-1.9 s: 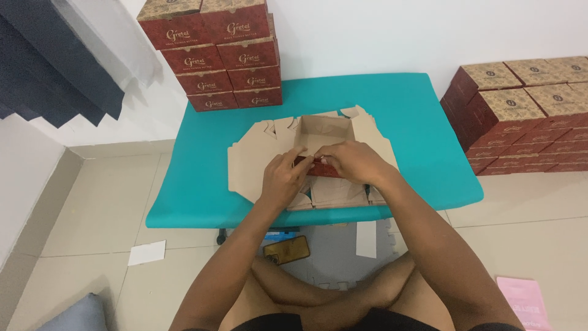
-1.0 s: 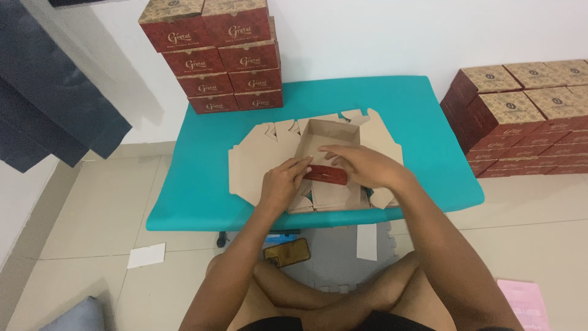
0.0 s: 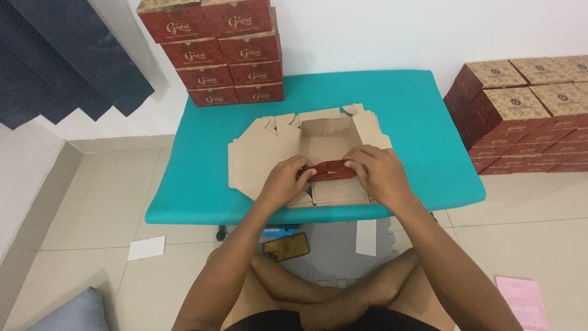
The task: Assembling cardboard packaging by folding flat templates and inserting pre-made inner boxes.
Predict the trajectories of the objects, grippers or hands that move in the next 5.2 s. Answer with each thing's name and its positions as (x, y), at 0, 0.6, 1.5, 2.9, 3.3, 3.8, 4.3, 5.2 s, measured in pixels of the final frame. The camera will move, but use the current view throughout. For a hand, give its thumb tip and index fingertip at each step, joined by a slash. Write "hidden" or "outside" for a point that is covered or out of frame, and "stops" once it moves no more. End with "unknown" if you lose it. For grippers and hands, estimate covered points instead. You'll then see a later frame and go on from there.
red cardboard box with tan patterned lid: (329, 149) (317, 149) (310, 167) (311, 162) (313, 160) (301, 141) outside hidden
red cardboard box with tan patterned lid: hidden hidden hidden hidden hidden hidden (276, 166) (303, 158)
left hand: (310, 172)/(311, 171) (327, 188)/(328, 173) (277, 154)/(278, 144) (295, 180)/(295, 166) (296, 178)/(286, 156) (289, 172)/(268, 138) outside (283, 222)/(286, 193)
right hand: (349, 163)/(347, 161) (348, 158)/(340, 156) (350, 155)/(354, 141) (342, 173)/(334, 163) (342, 173)/(339, 154) (338, 156)/(339, 133) outside (325, 213)/(310, 182)

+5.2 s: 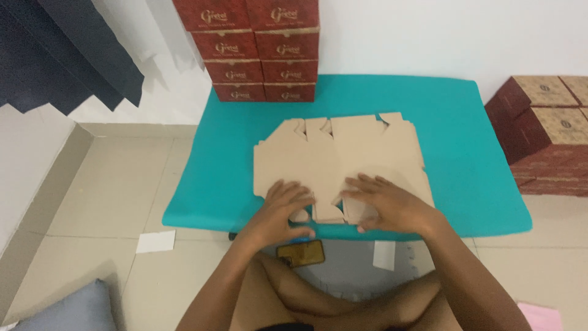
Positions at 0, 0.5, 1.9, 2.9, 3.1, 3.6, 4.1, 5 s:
red cardboard box with tan patterned lid: (338, 165) (338, 165) (347, 166) (350, 162) (352, 161) (353, 162) (396, 179) (361, 164)
left hand: (311, 232)/(316, 201) (312, 212)/(320, 209) (331, 184)/(328, 183) (336, 186)/(335, 184) (342, 188)/(341, 185) (348, 190)/(347, 188) (338, 171)/(343, 159) (338, 195)/(340, 193)
right hand: (360, 229)/(344, 192) (362, 206)/(351, 200) (373, 189)/(361, 186) (399, 196)/(395, 195) (383, 181)/(380, 178) (376, 191)/(365, 182) (352, 160)/(354, 158) (374, 191)/(366, 187)

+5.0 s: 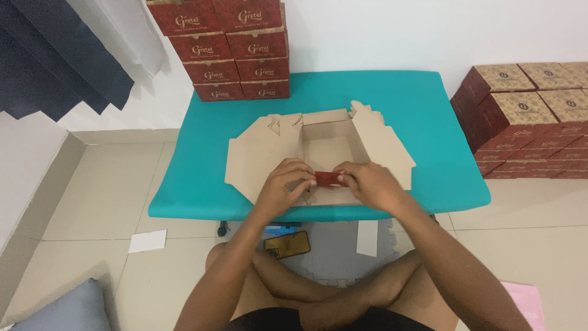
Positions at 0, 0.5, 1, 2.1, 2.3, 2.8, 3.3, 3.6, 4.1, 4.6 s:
red cardboard box with tan patterned lid: (333, 154) (332, 152) (331, 150) (316, 158) (323, 157) (329, 165) stops
left hand: (313, 182)/(314, 180) (316, 173)/(320, 161) (315, 173)/(313, 170) (284, 110)/(276, 108) (294, 111)/(277, 91) (303, 153)/(291, 135) (307, 183)/(298, 148) (313, 180)/(304, 151) (312, 177)/(313, 157) (303, 168)/(306, 156)
right hand: (345, 177)/(338, 174) (337, 165)/(326, 157) (352, 170)/(350, 168) (380, 141)/(394, 113) (376, 119)/(373, 102) (364, 143)/(362, 127) (366, 177)/(362, 154) (363, 178)/(360, 154) (364, 171)/(357, 156) (360, 164)/(357, 160)

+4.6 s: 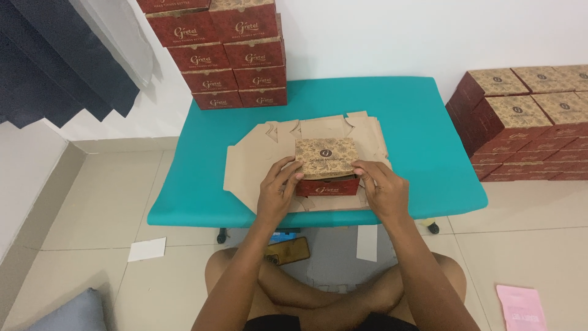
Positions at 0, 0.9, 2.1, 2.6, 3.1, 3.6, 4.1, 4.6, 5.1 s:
red cardboard box with tan patterned lid: (327, 165) (327, 159) (329, 159) (256, 24) outside outside stops
red cardboard box with tan patterned lid: hidden hidden hidden (297, 162) (297, 162) (297, 162) (309, 162) (311, 160) (319, 155)
left hand: (301, 173)/(304, 161) (311, 177)/(308, 163) (313, 167)/(294, 141) (244, 49)/(220, 29) (219, 9)/(201, 7) (230, 162)/(206, 150) (239, 166)/(219, 159) (249, 162)/(236, 158) (303, 209)/(307, 192)
right hand: (357, 168)/(354, 164) (355, 175)/(356, 161) (351, 174)/(362, 149) (288, 42)/(301, 22) outside (362, 154)/(361, 135) (347, 202)/(340, 186) (345, 209)/(346, 184) (355, 196)/(349, 192)

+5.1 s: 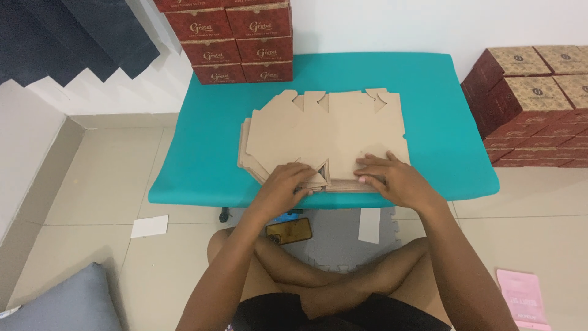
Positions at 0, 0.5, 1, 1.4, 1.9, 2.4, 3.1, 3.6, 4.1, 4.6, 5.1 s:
red cardboard box with tan patterned lid: (326, 136) (326, 131) (325, 136) (325, 135) (326, 135) (330, 132) (349, 127) (345, 134) (342, 136) (343, 133) (338, 134)
left hand: (307, 192)/(313, 173) (298, 179)/(308, 155) (317, 157)/(316, 156) (327, 155)/(327, 153) (306, 152)/(307, 151) (314, 155)/(314, 155) (320, 145)/(320, 132) (302, 168)/(322, 160) (304, 168)/(309, 165) (320, 149)/(320, 144) (318, 156)/(323, 146)
right hand: (362, 179)/(355, 174) (365, 145)/(356, 145) (344, 157)/(334, 153) (343, 153)/(333, 153) (382, 203)/(374, 153) (351, 150)/(352, 147) (341, 164)/(338, 157) (326, 156)/(322, 133) (354, 156)/(348, 157) (349, 150)/(344, 147) (342, 151)/(334, 146)

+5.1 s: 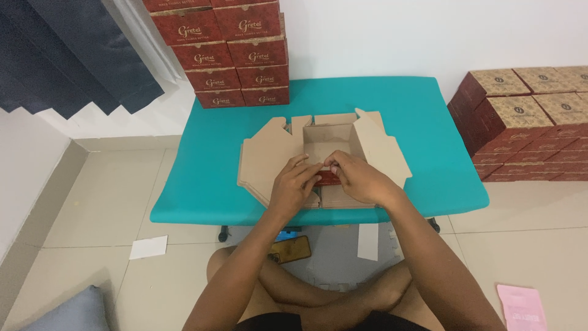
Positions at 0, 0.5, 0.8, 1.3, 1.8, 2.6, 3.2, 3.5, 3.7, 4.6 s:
red cardboard box with tan patterned lid: (335, 154) (332, 154) (332, 154) (329, 153) (330, 153) (330, 161) stops
left hand: (317, 176)/(322, 166) (315, 176)/(319, 171) (315, 177)/(318, 172) (324, 179)/(324, 175) (335, 181)/(334, 175) (279, 132)/(277, 117) (303, 174)/(300, 148) (311, 177)/(302, 151) (311, 176)/(307, 157) (306, 184)/(305, 174)
right hand: (339, 171)/(331, 166) (360, 182)/(357, 181) (346, 164)/(344, 162) (343, 171)/(338, 170) (354, 171)/(343, 168) (372, 130)/(375, 106) (357, 171)/(354, 147) (357, 171)/(354, 148) (353, 174)/(347, 158) (358, 178)/(350, 169)

